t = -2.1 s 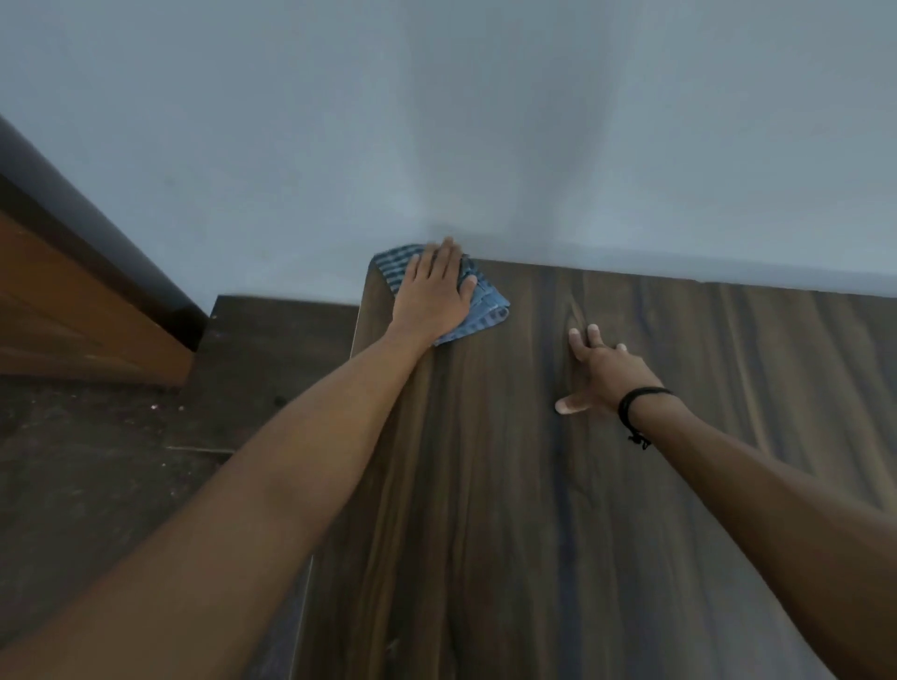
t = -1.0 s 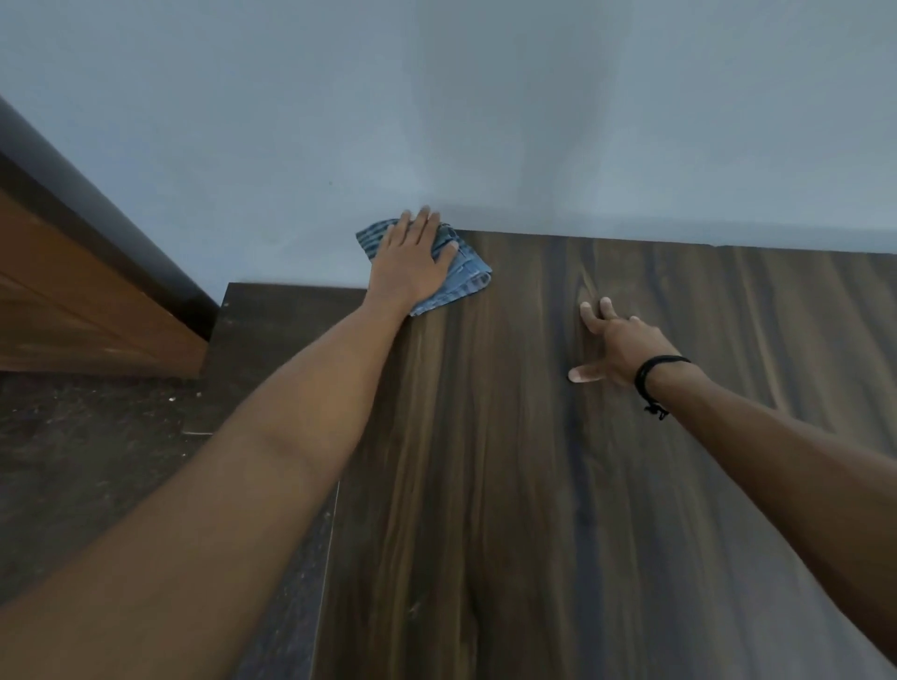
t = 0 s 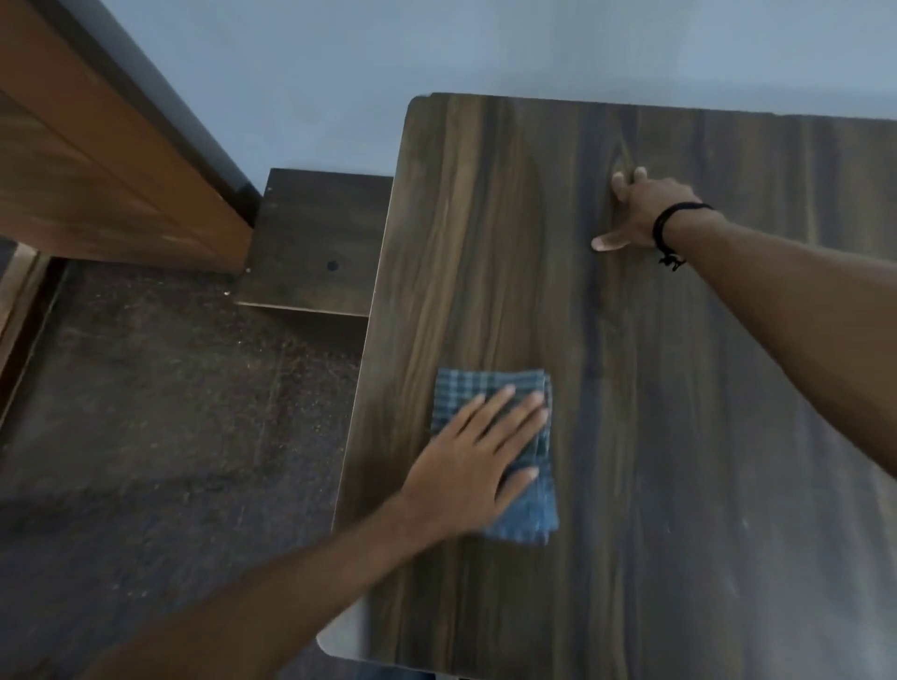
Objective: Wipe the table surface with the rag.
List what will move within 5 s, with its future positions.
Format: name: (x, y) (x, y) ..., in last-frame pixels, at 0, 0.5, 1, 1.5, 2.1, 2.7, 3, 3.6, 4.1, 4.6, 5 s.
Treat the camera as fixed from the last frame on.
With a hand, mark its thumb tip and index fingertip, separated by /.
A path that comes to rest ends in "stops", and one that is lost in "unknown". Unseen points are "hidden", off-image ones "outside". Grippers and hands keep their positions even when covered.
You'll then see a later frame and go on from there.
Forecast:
blue checkered rag: (496, 454) (445, 335) (414, 357) (439, 150) (457, 169) (488, 380) (478, 540) (476, 589) (494, 390) (495, 191) (497, 141)
left hand: (530, 464)/(532, 405) (478, 340)/(467, 289) (447, 365)/(446, 311) (468, 144)/(456, 103) (489, 162)/(474, 123) (523, 385)/(513, 327) (517, 558)/(515, 487) (517, 603)/(522, 530) (531, 395)/(534, 336) (530, 184)/(522, 141) (534, 119)/(517, 84)
right hand: (588, 248)/(619, 168) (570, 309)/(595, 224) (568, 323)/(588, 239) (574, 324)/(588, 243) (574, 329)/(586, 242) (574, 323)/(580, 257) (573, 359)/(568, 299) (564, 431)/(559, 364) (595, 401)/(610, 298) (558, 258)/(573, 177) (562, 260)/(572, 174)

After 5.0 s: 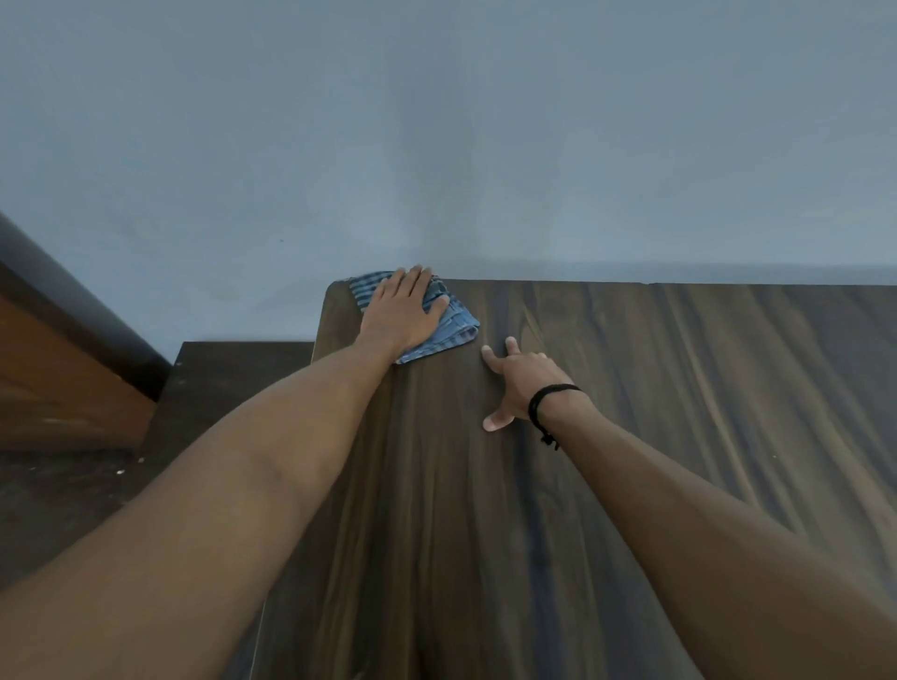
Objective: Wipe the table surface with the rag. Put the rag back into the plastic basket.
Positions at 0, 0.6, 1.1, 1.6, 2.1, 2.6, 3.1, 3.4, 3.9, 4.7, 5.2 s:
blue checkered rag: (413, 315) (514, 315) (446, 356) outside (419, 599) outside (350, 406) (362, 323) (377, 546) outside outside
left hand: (444, 298)/(426, 268) (539, 301)/(525, 271) (480, 352)/(461, 315) outside/(511, 649) (461, 601)/(437, 523) outside/(341, 628) (375, 392)/(351, 349) (385, 308)/(362, 277) (420, 535)/(388, 473) outside/(476, 661) outside
right hand: (490, 429)/(486, 343) (516, 424)/(548, 393) (536, 422)/(576, 392) (559, 481)/(570, 421) (556, 490)/(563, 426) (559, 493)/(564, 434) (560, 488)/(559, 427) (561, 488)/(559, 424) (564, 498)/(566, 429) outside outside

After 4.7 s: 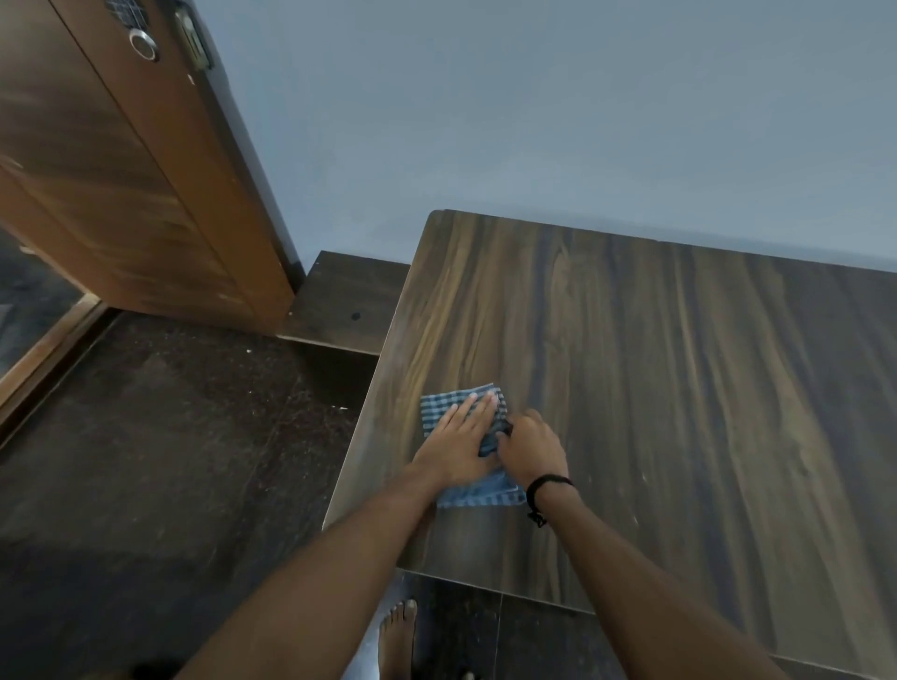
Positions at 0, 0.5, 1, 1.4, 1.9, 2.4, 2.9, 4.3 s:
blue checkered rag: (472, 447) (463, 444) (535, 263) (668, 119) outside outside outside outside
left hand: (503, 447)/(489, 397) (439, 430)/(427, 414) (516, 299)/(516, 259) (654, 132)/(626, 108) outside outside outside outside
right hand: (505, 434)/(508, 436) (476, 427)/(482, 426) (553, 236)/(557, 239) (726, 87)/(732, 90) outside unknown

